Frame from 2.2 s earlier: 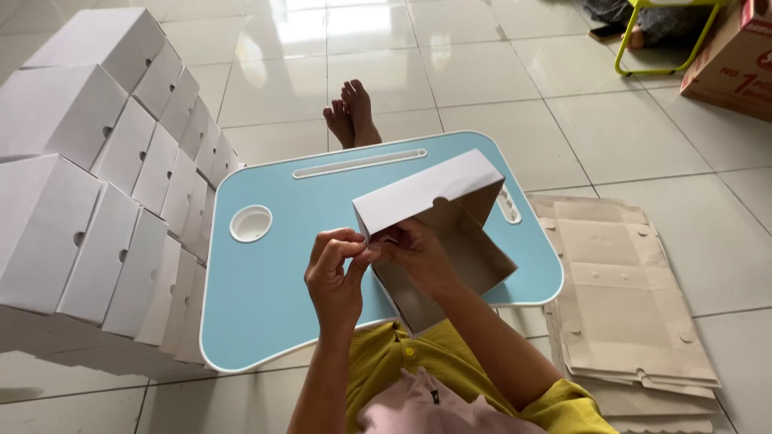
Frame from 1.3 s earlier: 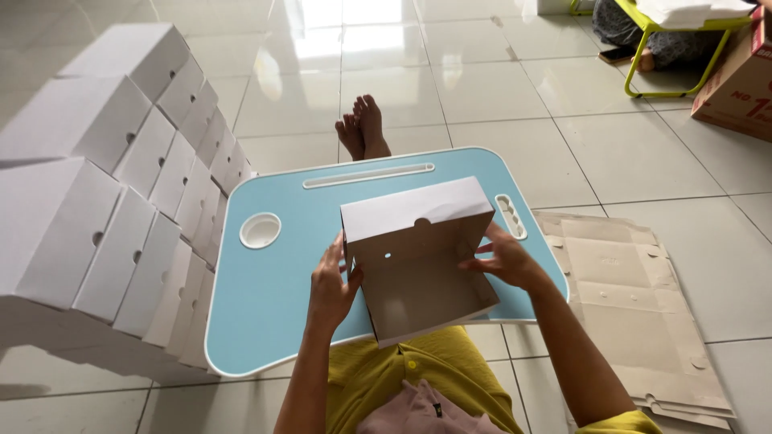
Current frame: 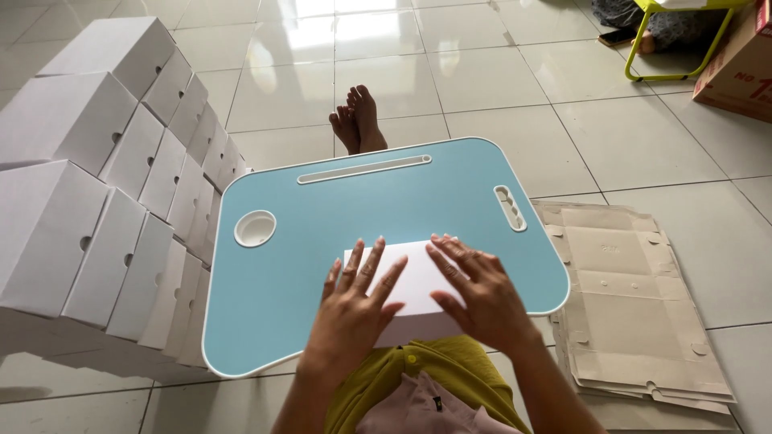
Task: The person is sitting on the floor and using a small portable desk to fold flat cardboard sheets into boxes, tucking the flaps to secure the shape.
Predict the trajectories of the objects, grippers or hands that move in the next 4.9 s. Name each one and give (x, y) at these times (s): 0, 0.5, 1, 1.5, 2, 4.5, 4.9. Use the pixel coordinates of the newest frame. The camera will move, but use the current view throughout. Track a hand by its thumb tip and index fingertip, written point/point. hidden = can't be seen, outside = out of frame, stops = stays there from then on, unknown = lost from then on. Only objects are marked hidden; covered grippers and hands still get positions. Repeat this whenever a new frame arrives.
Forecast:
white cardboard box: (407, 289) (405, 286) (394, 268) (266, 329) outside hidden hidden
left hand: (404, 305)/(405, 258) (397, 337)/(393, 275) (364, 316)/(360, 283) (205, 372)/(173, 356) outside unknown
right hand: (432, 294)/(429, 248) (428, 340)/(424, 276) (434, 312)/(437, 271) (338, 329)/(309, 297) (297, 338)/(267, 320) (316, 278)/(303, 262) (317, 278)/(304, 262)

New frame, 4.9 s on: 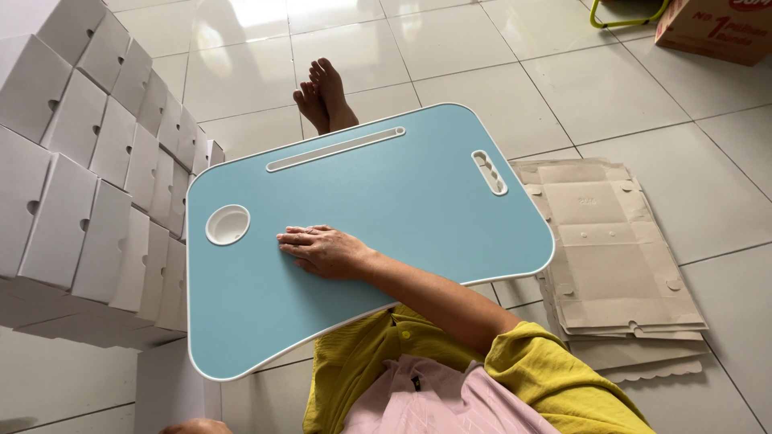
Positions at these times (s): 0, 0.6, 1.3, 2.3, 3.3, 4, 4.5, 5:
flat die-cut cardboard sheet: (609, 244) (609, 244) (609, 244) (609, 244) (600, 240) (609, 199) (526, 117) (372, 199)
right hand: (296, 263)/(280, 249) (291, 255)/(277, 244) (477, 159)/(475, 141) (528, 251)/(556, 235) (563, 256)/(562, 256) (628, 187)/(622, 179) (523, 142)/(500, 123) (468, 219)/(446, 236)

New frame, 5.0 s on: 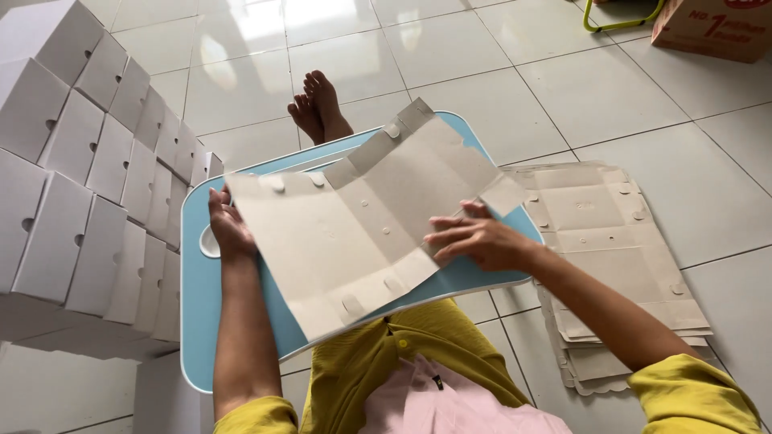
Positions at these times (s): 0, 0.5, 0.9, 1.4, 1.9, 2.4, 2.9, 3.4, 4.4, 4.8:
flat die-cut cardboard sheet: (368, 219) (385, 227) (353, 241) (354, 246) (357, 235) (363, 234) (363, 232) (363, 241) stops
left hand: (209, 188)/(231, 172) (274, 247)/(297, 232) (327, 376)/(304, 317) (323, 361)/(325, 358) (365, 333)/(357, 308) (395, 331)/(390, 298) (371, 331)/(366, 299) (311, 342)/(326, 319) (292, 278)/(274, 255) (409, 285)/(402, 250)
right hand: (461, 243)/(439, 260) (379, 361)/(366, 301) (453, 312)/(431, 290) (460, 314)/(452, 299) (443, 269)/(437, 265) (378, 332)/(376, 292) (403, 338)/(411, 280) (470, 294)/(455, 273) (432, 198)/(436, 189) (430, 215)/(438, 184)

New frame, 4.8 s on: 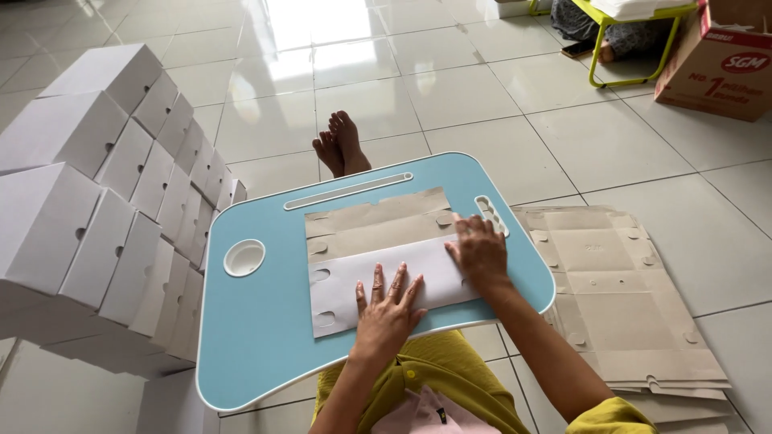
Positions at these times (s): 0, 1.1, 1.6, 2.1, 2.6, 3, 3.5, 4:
left hand: (427, 310)/(420, 276) (424, 308)/(424, 279) (409, 301)/(400, 274) (386, 244)/(370, 222) (369, 241)/(360, 219) (339, 240)/(324, 219) stops
right hand: (448, 244)/(457, 215) (381, 203)/(382, 188) (384, 235)/(390, 233) (387, 224)/(388, 221) (371, 230)/(378, 212) (415, 213)/(429, 194) (350, 238)/(360, 215) (366, 232)/(371, 209)

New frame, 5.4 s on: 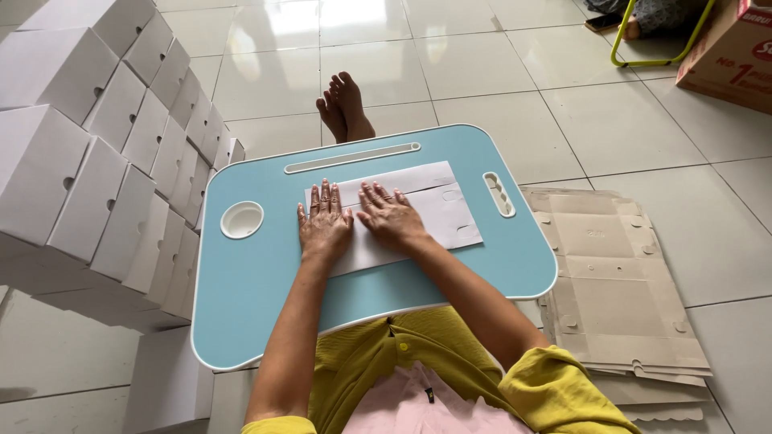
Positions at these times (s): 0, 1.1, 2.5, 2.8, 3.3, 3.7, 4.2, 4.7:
left hand: (348, 210)/(334, 187) (381, 209)/(374, 201) (358, 230)/(344, 195) (357, 232)/(347, 199) (358, 233)/(349, 202) (358, 231)/(345, 215) (376, 211)/(370, 189) (367, 218)/(367, 194)
right hand: (356, 213)/(359, 193) (422, 193)/(426, 186) (414, 202)/(422, 184) (413, 205)/(420, 194) (375, 173)/(375, 156) (374, 192)/(377, 183) (377, 201)/(377, 193) (346, 192)/(356, 179)

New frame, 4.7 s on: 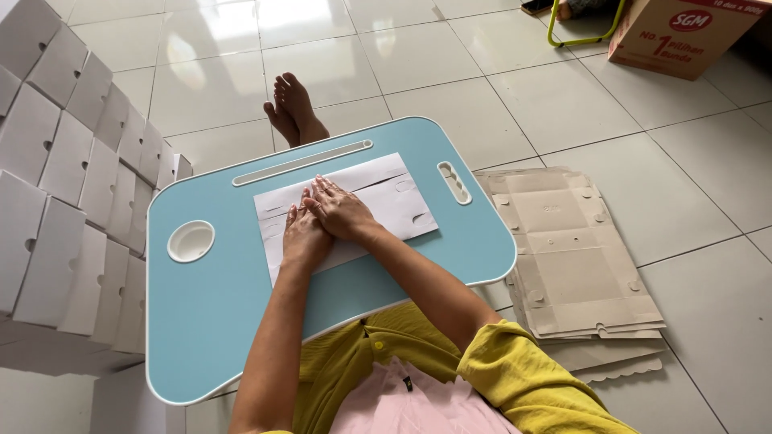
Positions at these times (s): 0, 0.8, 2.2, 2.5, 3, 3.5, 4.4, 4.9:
left hand: (330, 223)/(328, 199) (327, 215)/(317, 192) (373, 184)/(362, 167) (294, 196)/(280, 176) (278, 200)/(264, 182) (351, 214)/(338, 196) (340, 215)/(323, 186) (338, 241)/(333, 244)
right hand: (304, 200)/(313, 185) (359, 180)/(366, 159) (373, 177)/(376, 157) (374, 175)/(376, 156) (383, 171)/(383, 164) (373, 177)/(382, 177) (365, 180)/(383, 175) (414, 226)/(418, 222)

